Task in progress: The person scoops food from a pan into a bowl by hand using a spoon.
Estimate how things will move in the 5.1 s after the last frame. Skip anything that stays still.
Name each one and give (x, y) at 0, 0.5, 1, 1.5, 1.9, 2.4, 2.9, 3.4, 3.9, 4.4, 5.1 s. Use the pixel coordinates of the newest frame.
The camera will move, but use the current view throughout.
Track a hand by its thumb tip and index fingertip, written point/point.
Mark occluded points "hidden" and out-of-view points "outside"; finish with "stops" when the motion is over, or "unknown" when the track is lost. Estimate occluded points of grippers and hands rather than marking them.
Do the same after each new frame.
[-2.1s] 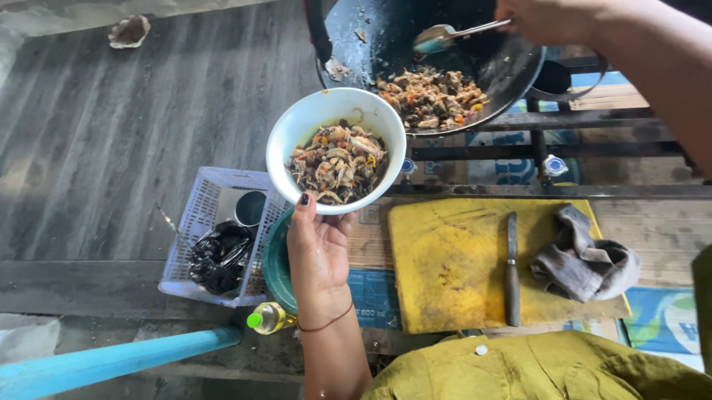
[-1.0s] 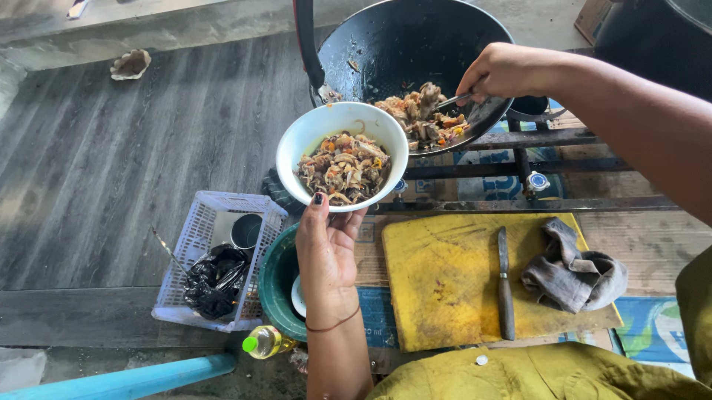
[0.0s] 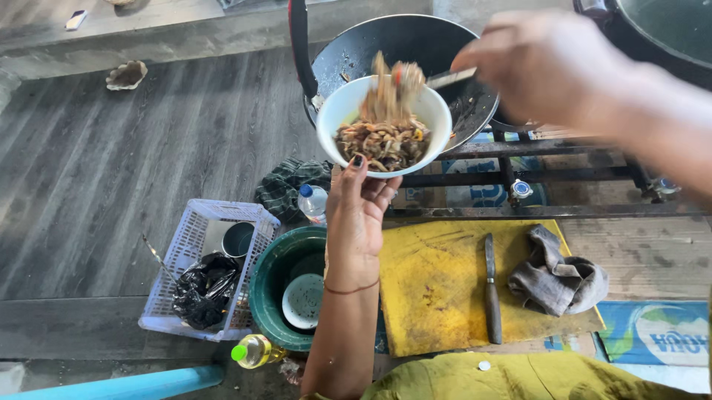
white bowl: (384, 127) (397, 124) (331, 148) (316, 157) (333, 147) (361, 132) (382, 129) (346, 135) (330, 144) (324, 151) (325, 143)
metal spoon: (432, 83) (420, 86) (430, 65) (427, 113) (426, 93) (425, 96) (423, 100) (435, 136) (450, 77) (432, 126) (427, 93)
left hand: (358, 164)/(367, 152) (367, 160)/(381, 153) (309, 186)/(321, 175) (294, 197)/(307, 184) (310, 186)/(322, 174) (334, 168)/(349, 159) (348, 165)/(362, 156) (317, 174)/(330, 164) (302, 183)/(317, 173) (298, 186)/(315, 178) (302, 178)/(316, 170)
right hand: (485, 75)/(465, 66) (479, 94)/(462, 75) (467, 70)/(455, 57) (455, 104)/(438, 102) (465, 85)/(451, 81) unknown

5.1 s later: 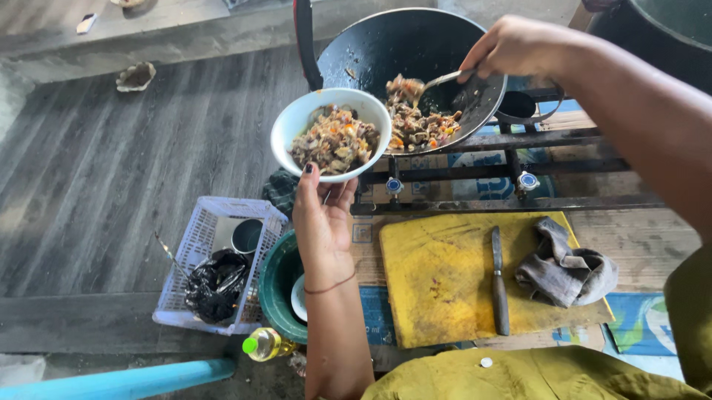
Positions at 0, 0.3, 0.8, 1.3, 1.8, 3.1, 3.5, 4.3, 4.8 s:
white bowl: (330, 134) (357, 117) (415, 98) (392, 124) (363, 162) (432, 184) (423, 186) (407, 186) (408, 184)
metal spoon: (432, 83) (441, 40) (456, 72) (461, 85) (464, 92) (447, 130) (441, 124) (431, 131) (431, 134)
left hand: (308, 169)/(322, 162) (332, 148)/(346, 144) (379, 127)/(397, 128) (358, 159)/(377, 155) (328, 199)/(347, 188) (396, 198)/(408, 200) (387, 201)/(398, 202) (373, 202)/(385, 205) (374, 198)/(386, 201)
right hand: (485, 76)/(463, 73) (500, 30)/(481, 30) (536, 88)/(514, 64) unknown

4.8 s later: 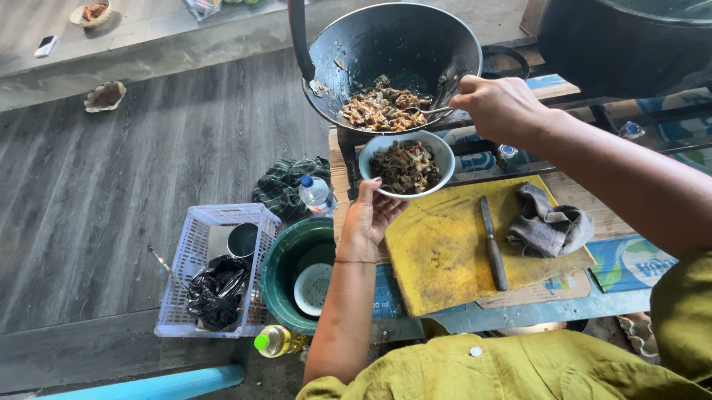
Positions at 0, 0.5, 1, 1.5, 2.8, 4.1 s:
metal spoon: (426, 112) (433, 155) (432, 77) (434, 96) (430, 115) (429, 78)
right hand: (475, 109)/(451, 106) (488, 168)/(468, 151) (483, 84)/(473, 77) (463, 85)/(445, 86) (477, 110)/(458, 109) (474, 65)/(452, 63)

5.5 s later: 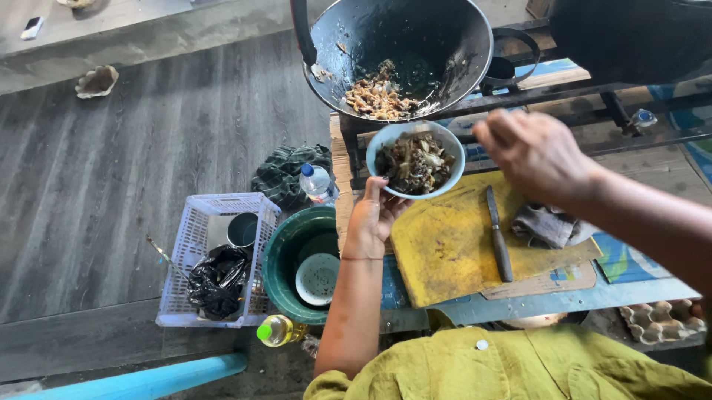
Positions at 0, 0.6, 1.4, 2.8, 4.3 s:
white bowl: (415, 160) (396, 163) (399, 163) (412, 157) (410, 159)
metal spoon: (445, 138) (418, 47) (422, 92) (435, 100) (432, 102)
left hand: (381, 177)/(393, 173) (361, 183)/(371, 183) (366, 181)/(378, 176) (375, 174)/(386, 176) (376, 177)/(382, 172)
right hand: (499, 142)/(479, 120) (452, 52)/(441, 50) (458, 85)/(438, 84) (475, 95)/(452, 94) (486, 122)/(469, 106)

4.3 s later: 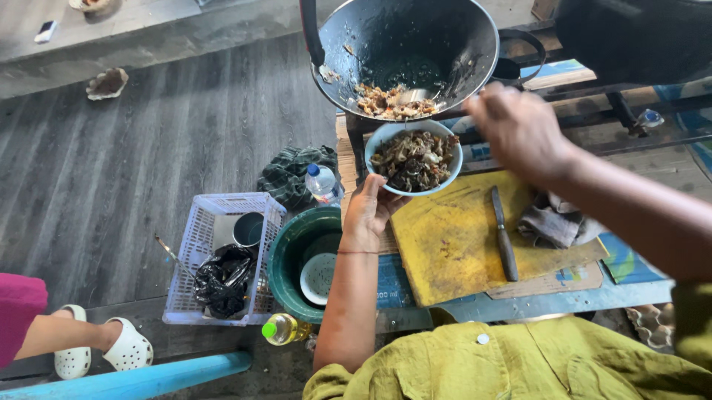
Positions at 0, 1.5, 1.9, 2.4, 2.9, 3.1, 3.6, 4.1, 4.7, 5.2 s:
white bowl: (414, 158) (431, 153) (419, 160) (392, 158) (394, 155) (398, 152) (411, 149) stops
metal spoon: (436, 101) (448, 133) (443, 99) (436, 28) (431, 87) (434, 91) (433, 97) (433, 97) (433, 97) (435, 123)
left hand: (379, 175)/(385, 171) (395, 171)/(407, 170) (384, 178)/(394, 174) (360, 179)/(368, 177) (359, 176)/(372, 173) (365, 173)/(379, 174) (377, 168)/(389, 168) stops
right hand: (489, 121)/(473, 106) (514, 148)/(488, 133) (505, 114)/(481, 102) (470, 35)/(461, 33) (467, 73)/(450, 78) (480, 77)/(457, 80) (489, 86)/(459, 86) (490, 90)/(460, 87) (489, 92)/(459, 91) (495, 158)/(469, 131)

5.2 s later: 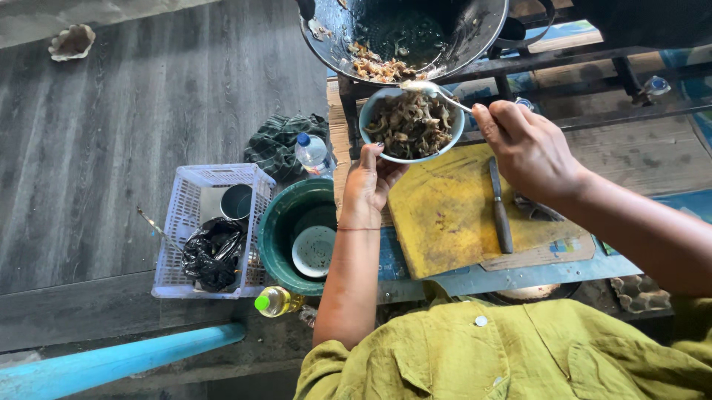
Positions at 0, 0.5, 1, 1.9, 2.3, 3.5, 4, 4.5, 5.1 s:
white bowl: (412, 123) (408, 131) (378, 140) (381, 139) (383, 140) (390, 141) (393, 138) (402, 137) (417, 132)
metal spoon: (439, 96) (440, 88) (415, 63) (386, 33) (387, 29) outside outside (432, 45) (449, 44)
left hand: (376, 144)/(389, 141) (369, 154)/(381, 148) (342, 164)/(356, 158) (346, 163)/(356, 155) (348, 163)/(359, 159) (354, 166)/(366, 165) (355, 166)/(368, 164) (365, 163)/(376, 163) (378, 155)/(390, 155)
right hand: (502, 134)/(476, 105) (512, 109)/(483, 94) outside (419, 8)/(418, 25) outside/(418, 9) (425, 0)/(417, 1) (458, 1)/(449, 4) (490, 23)/(462, 24) (508, 40)/(488, 34)

